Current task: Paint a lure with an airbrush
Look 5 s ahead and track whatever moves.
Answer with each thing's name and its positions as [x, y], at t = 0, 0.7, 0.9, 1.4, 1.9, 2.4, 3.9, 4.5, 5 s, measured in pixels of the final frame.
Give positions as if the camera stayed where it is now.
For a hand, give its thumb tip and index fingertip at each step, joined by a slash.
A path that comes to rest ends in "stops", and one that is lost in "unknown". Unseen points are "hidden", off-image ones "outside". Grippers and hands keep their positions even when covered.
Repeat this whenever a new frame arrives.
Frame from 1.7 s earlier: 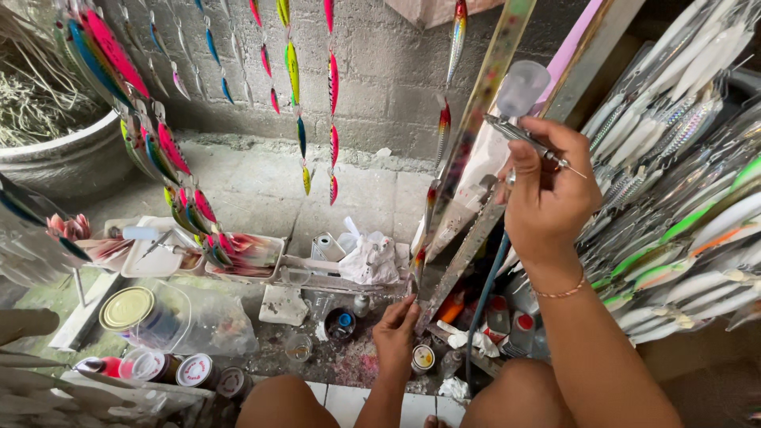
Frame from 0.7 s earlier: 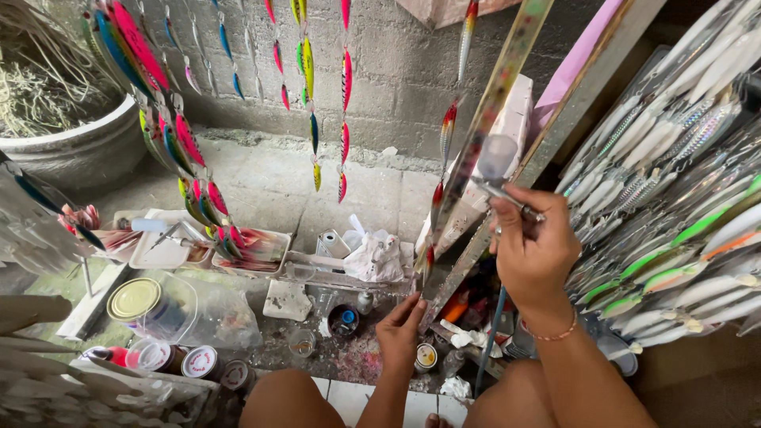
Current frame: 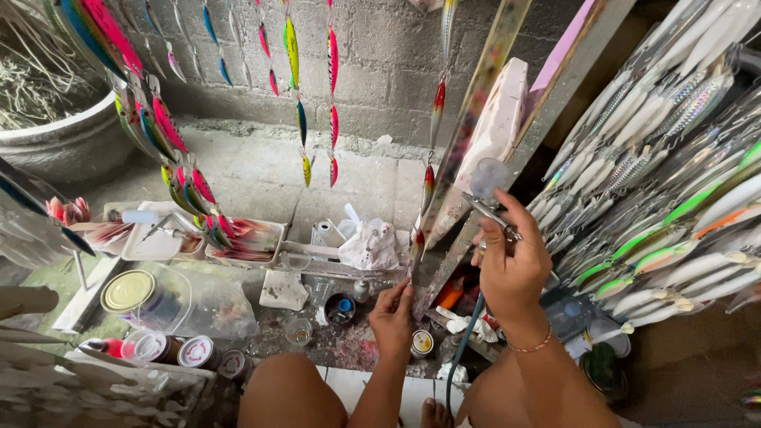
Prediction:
silver airbrush with plastic cup: [490, 214] [487, 210] [480, 248] [494, 224] [495, 207] [494, 217] [484, 222] [484, 210] [492, 198]
string of red-headed silver lures: [436, 115] [439, 117] [439, 117] [438, 148] [442, 148] [440, 153] stops
left hand: [410, 290]/[406, 279] [416, 294]/[416, 283] [416, 293]/[415, 282] [423, 292]/[416, 282] stops
right hand: [487, 223]/[497, 199] [486, 219]/[490, 204] [478, 264]/[484, 246] [490, 223]/[500, 214] [496, 210]/[499, 199] [493, 218]/[502, 211] [484, 223]/[494, 216] [483, 215]/[493, 209] [494, 199]/[499, 190]

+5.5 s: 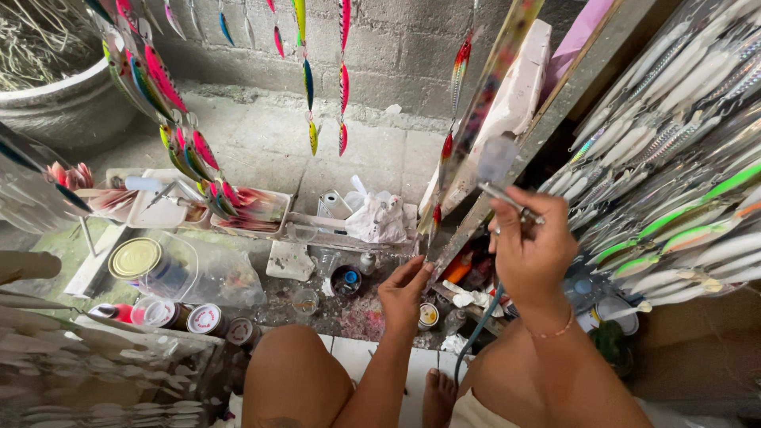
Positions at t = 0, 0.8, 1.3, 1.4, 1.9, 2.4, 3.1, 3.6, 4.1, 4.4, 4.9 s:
silver airbrush with plastic cup: [503, 197] [516, 166] [510, 175] [513, 162] [511, 191] [494, 216] [506, 186] [486, 231] [466, 247] [460, 243] [469, 226]
string of red-headed silver lures: [452, 124] [452, 123] [450, 123] [451, 123] [451, 121] [449, 126] [444, 123] [441, 125] [438, 145] stops
left hand: [435, 267]/[423, 256] [432, 266]/[422, 254] [430, 267]/[418, 255] [427, 266]/[419, 255] [435, 268]/[421, 258] [430, 264]/[420, 255] [429, 263]/[411, 259] [417, 263]/[408, 252] [425, 254]/[412, 245] [423, 248]/[408, 240] [415, 249]/[406, 242]
right hand: [501, 199]/[513, 192] [517, 167]/[523, 158] [510, 179]/[523, 171] [514, 164]/[521, 154] [508, 193]/[520, 188] [490, 217]/[501, 210] [502, 186]/[514, 179] [492, 238]/[499, 213] [469, 254]/[474, 240] [463, 249]/[467, 238] [466, 229]/[469, 216]

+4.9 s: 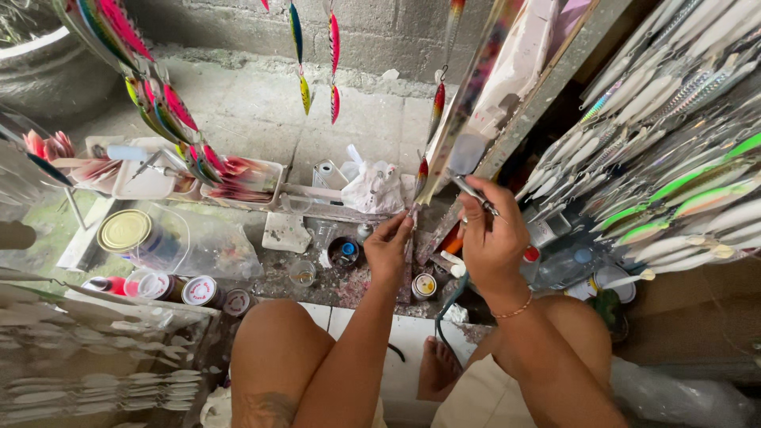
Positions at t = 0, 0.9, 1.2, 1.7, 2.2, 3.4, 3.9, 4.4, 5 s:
silver airbrush with plastic cup: [472, 193] [459, 231] [474, 204] [465, 212] [453, 231] [452, 231] [459, 220] [475, 201] [480, 221]
right hand: [469, 195]/[472, 182] [461, 235]/[463, 223] [478, 209]/[482, 197] [466, 217]/[473, 207] [454, 234]/[459, 226] [451, 232]/[456, 222] [460, 225]/[470, 217] [475, 208]/[483, 196] [480, 225]/[486, 214]

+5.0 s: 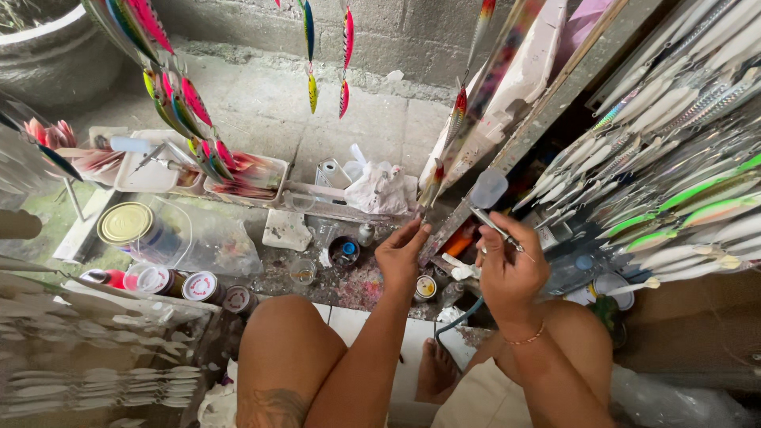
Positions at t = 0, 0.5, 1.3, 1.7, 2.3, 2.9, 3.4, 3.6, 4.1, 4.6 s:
silver airbrush with plastic cup: [491, 225] [488, 205] [487, 204] [478, 210] [467, 191] hidden hidden hidden hidden [386, 175]
string of red-headed silver lures: [458, 112] [457, 111] [453, 112] [453, 112] [447, 104] [426, 95] [426, 99] [426, 101] [444, 27] [451, 32]
left hand: [435, 228]/[419, 218] [431, 226]/[421, 217] [424, 225]/[417, 216] [429, 223]/[419, 214] [424, 227]/[412, 219] [374, 225]/[370, 220] [373, 226]/[368, 219] [360, 224]/[371, 221] [375, 228]/[378, 223] [395, 235]/[388, 229]
right hand: [491, 228]/[497, 217] [486, 208]/[495, 199] [484, 206]/[494, 199] [475, 216]/[485, 208] [460, 194]/[473, 187] [389, 176]/[393, 169] [389, 214]/[400, 195] [381, 305]/[391, 296] [422, 235]/[426, 238] outside

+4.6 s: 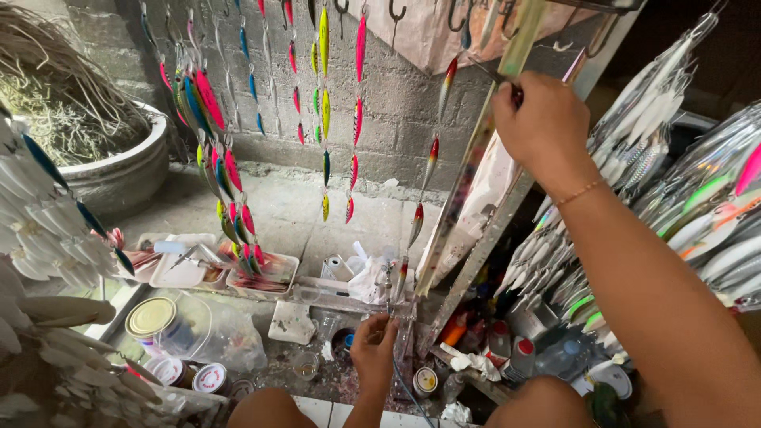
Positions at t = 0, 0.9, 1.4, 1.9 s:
string of red-headed silver lures: [429, 166] [430, 155] [294, 154] [294, 154]
small metal pliers: [498, 80] [465, 45] [306, 6] [302, 12]
left hand: [395, 323]/[388, 318] [378, 320]/[380, 306] [305, 318]/[307, 309] [304, 313]/[304, 303]
right hand: [507, 86]/[514, 113] [477, 60]/[486, 92] [322, 19]/[342, 36] [313, 18]/[335, 40]

